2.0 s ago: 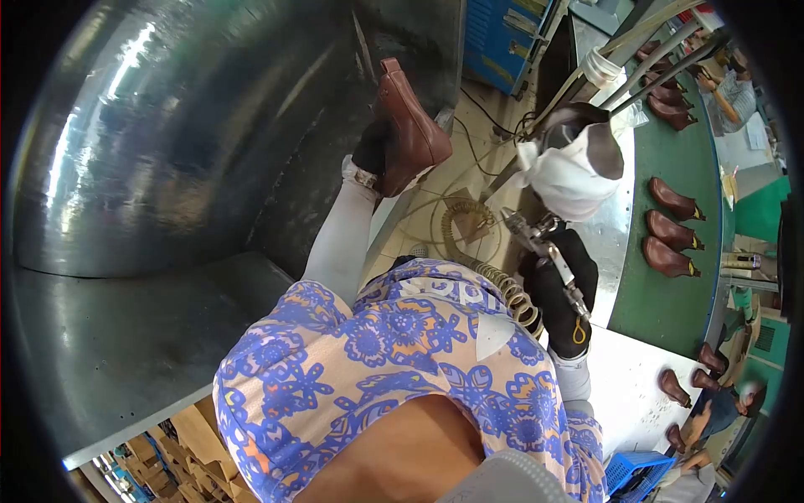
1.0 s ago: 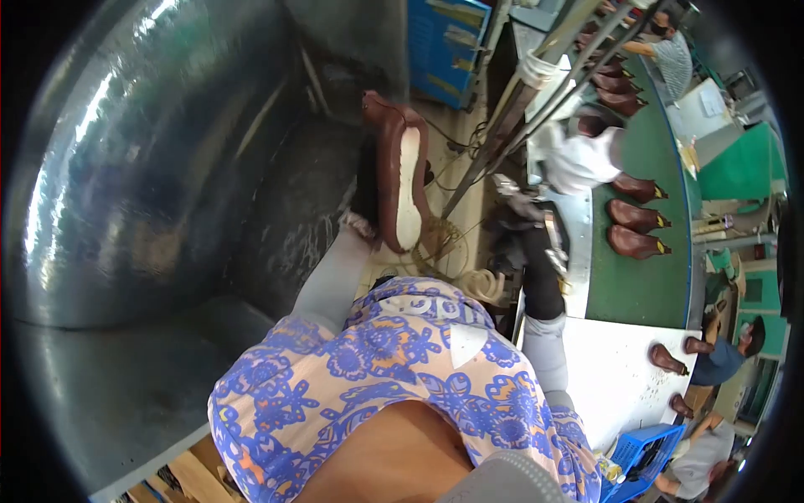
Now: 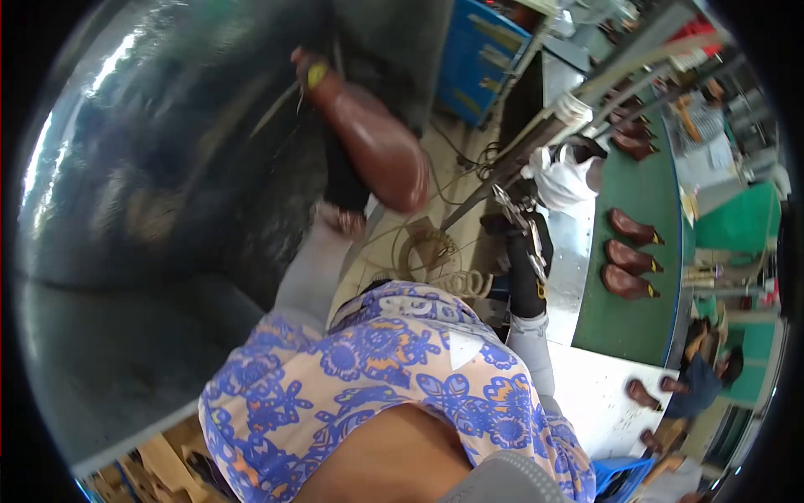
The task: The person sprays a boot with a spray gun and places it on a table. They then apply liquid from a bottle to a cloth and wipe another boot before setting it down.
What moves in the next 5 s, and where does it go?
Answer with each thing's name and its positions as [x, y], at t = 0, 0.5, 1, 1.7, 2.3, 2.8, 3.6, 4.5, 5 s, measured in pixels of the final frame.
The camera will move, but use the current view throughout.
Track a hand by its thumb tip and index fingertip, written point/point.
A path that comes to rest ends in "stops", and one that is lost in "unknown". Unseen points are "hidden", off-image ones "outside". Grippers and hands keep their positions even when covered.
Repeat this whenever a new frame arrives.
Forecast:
spray gun with cloth-wrapped cup: [530, 216] [478, 203] [497, 206] [530, 177] [490, 201] [475, 224] [461, 215] [574, 277] [645, 364]
brown leather ankle boot: [371, 138] [334, 78] [339, 68] [292, 51] [311, 88] [320, 76] [280, 55] [471, 64] [630, 209]
left hand: [355, 114]/[374, 107] [287, 63]/[306, 44] [277, 60]/[293, 44] [259, 55]/[286, 30] [248, 51]/[282, 20] [249, 31]/outside [211, 20]/outside [423, 2]/outside [623, 150]/[649, 171]
right hand: [504, 240]/[502, 226] [463, 237]/[460, 224] [486, 245]/[482, 227] [505, 207]/[485, 212] [489, 228]/[496, 210] [485, 260]/[492, 240] [458, 258]/[474, 231] [545, 325]/[569, 308] [634, 382]/[631, 370]

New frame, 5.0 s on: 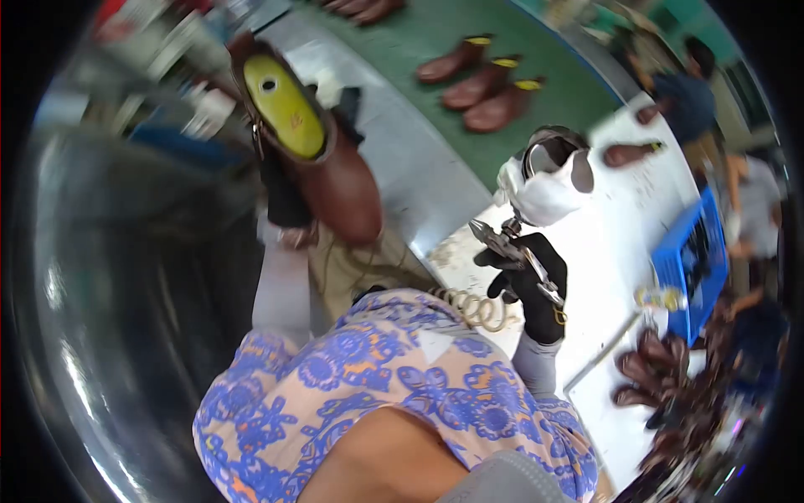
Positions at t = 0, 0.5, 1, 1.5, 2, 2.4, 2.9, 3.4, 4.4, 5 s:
spray gun with cloth-wrapped cup: [515, 236] [615, 262] [607, 253] [594, 231] [582, 207] [416, 208] [235, 312] [212, 332] [218, 362] [231, 356]
brown leather ankle boot: [320, 151] [577, 211] [648, 186] stops
brown leather ankle boot: [500, 108] [500, 108] [500, 108] [512, 104] [494, 105] [316, 192] [234, 293] [210, 318] [215, 319] [208, 327]
left hand: [254, 137]/[291, 102] [588, 185]/[595, 211] [620, 178]/[632, 211] [520, 115]/[513, 104] [497, 101]/[495, 96] [298, 194]/[310, 182] [214, 314]/[217, 296] [193, 344]/[192, 326] [201, 342]/[202, 324] [192, 348]/[189, 333]
right hand: [509, 279]/[505, 258] [615, 265]/[598, 264] [605, 261]/[600, 255] [587, 243]/[586, 235] [580, 220]/[570, 220] [415, 236]/[418, 231] [253, 330]/[249, 321] [233, 354]/[227, 346] [244, 387]/[233, 373] [254, 378]/[247, 367]

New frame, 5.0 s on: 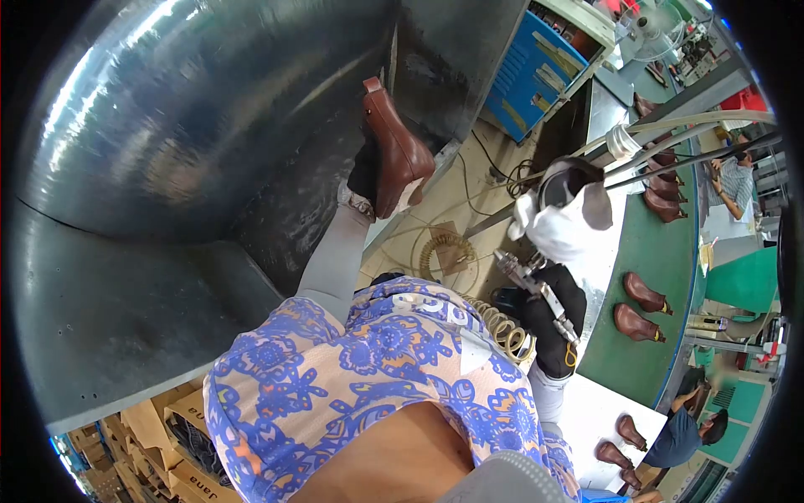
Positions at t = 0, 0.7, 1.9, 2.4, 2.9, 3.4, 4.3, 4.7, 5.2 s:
spray gun with cloth-wrapped cup: [536, 267] [568, 169] [547, 195] [553, 198] [574, 172] [567, 167] [538, 167] [524, 175] [554, 167]
brown leather ankle boot: [397, 148] [498, 132] [408, 45] [385, 20] [385, 15] [380, 51] [375, 27] [368, 19] [383, 9]
left hand: [378, 138]/[398, 131] [413, 105]/[479, 114] [332, 26]/[369, 11] [330, 21]/[365, 2] [329, 27]/[363, 3] [343, 14]/outside outside outside outside
right hand: [527, 301]/[535, 290] [575, 196]/[543, 169] [540, 229]/[531, 223] [540, 225]/[539, 209] [548, 203]/[551, 187] [563, 200]/[554, 186] [534, 200]/[545, 186] [528, 207]/[537, 189] [546, 202]/[550, 187]

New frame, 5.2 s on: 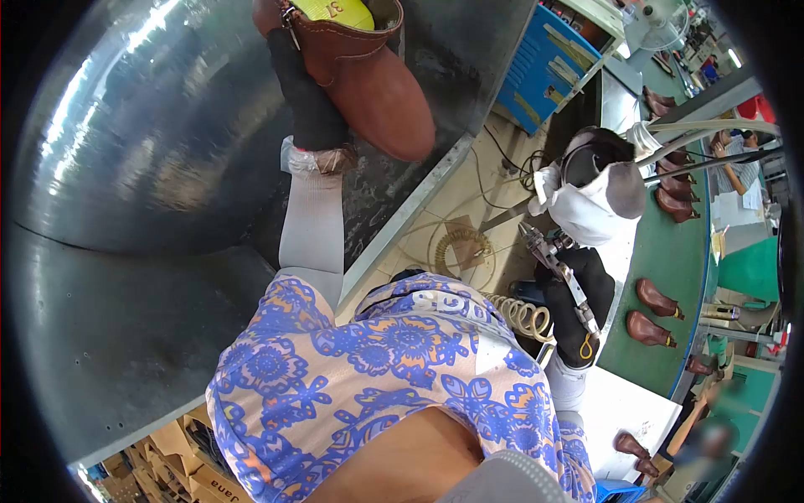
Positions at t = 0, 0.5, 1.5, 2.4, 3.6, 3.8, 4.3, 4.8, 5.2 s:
spray gun with cloth-wrapped cup: [557, 249] [579, 291] [616, 431] [595, 432] [605, 336] [420, 275] [242, 204] [257, 192] [239, 239]
brown leather ankle boot: [362, 78] [436, 66] [624, 264] [659, 399] stops
brown leather ankle boot: [648, 331] [648, 331] [648, 331] [648, 331] [437, 119] [342, 107] [305, 112] [270, 118] [268, 123]
left hand: [266, 49]/[301, 2] [338, 22]/outside [645, 212]/[658, 250] [605, 361]/[584, 400] [427, 114]/[445, 112] [308, 96]/[333, 87] unknown
right hand: [547, 290]/[552, 270] [577, 330]/[583, 309] [606, 449]/[597, 427] [594, 439]/[586, 428] [579, 372]/[571, 353] [400, 322]/[413, 308] [240, 259]/[246, 237] [248, 258]/[255, 233] [241, 298]/[246, 271]

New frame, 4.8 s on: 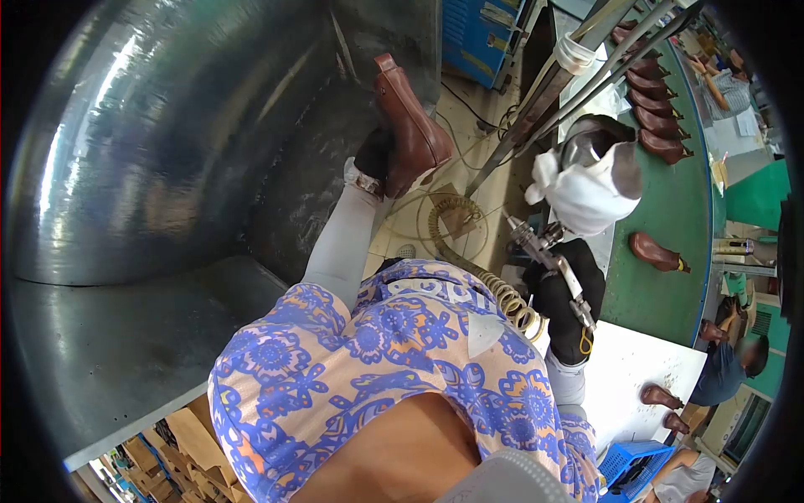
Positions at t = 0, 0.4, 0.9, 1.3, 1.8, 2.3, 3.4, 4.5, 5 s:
spray gun with cloth-wrapped cup: [548, 243] [537, 269] [582, 213] [580, 160] [556, 175] [515, 179] [509, 150] [486, 175] [451, 178]
brown leather ankle boot: [411, 128] [411, 135] [432, 146] [458, 164] [369, 103] [318, 59] [265, 48] [242, 79] [210, 64]
left hand: [374, 113]/[405, 104] [372, 117]/[409, 109] [391, 119]/[442, 117] [395, 120]/[472, 122] [330, 74]/[377, 57] [261, 43]/[291, 19] [230, 74]/[266, 33] [204, 45]/[252, 3] [161, 49]/outside
right hand: [536, 279]/[545, 266] [535, 303]/[543, 288] [573, 237]/[554, 224] [574, 197]/[547, 162] [541, 194]/[524, 177] [508, 214]/[495, 203] [484, 176]/[476, 179] [486, 216]/[487, 188] [455, 211]/[465, 187]

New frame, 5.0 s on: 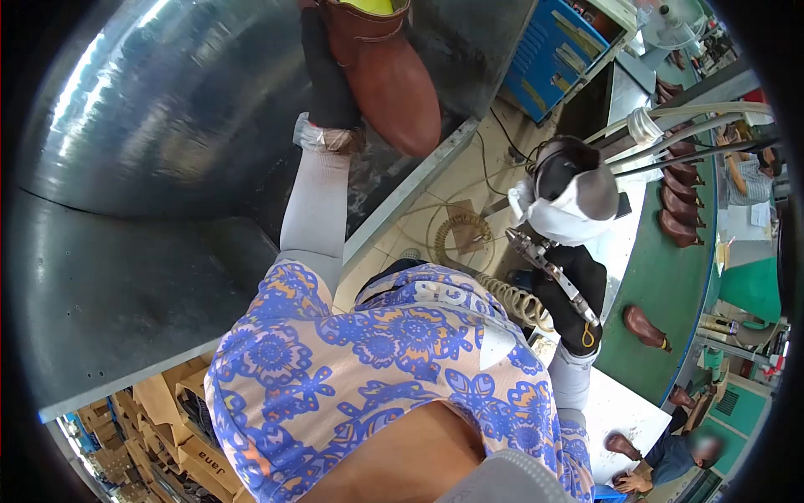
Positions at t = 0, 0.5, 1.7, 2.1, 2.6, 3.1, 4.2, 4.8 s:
spray gun with cloth-wrapped cup: [545, 251] [531, 253] [593, 311] [576, 382] [579, 453] [563, 453] [629, 429] [472, 270]
brown leather ankle boot: [387, 75] hidden [526, 75] [610, 147] [611, 296] [668, 377] [677, 385] [677, 385]
brown leather ankle boot: [644, 327] [644, 327] [644, 327] [644, 327] [644, 327] [644, 327] [673, 264] [361, 73]
right hand: [543, 277]/[551, 260] [532, 291]/[540, 267] [558, 348]/[584, 325] [555, 387]/[584, 375] [572, 461]/[566, 445] [563, 461]/[553, 445] [623, 440]/[616, 427] [434, 319]/[452, 304]

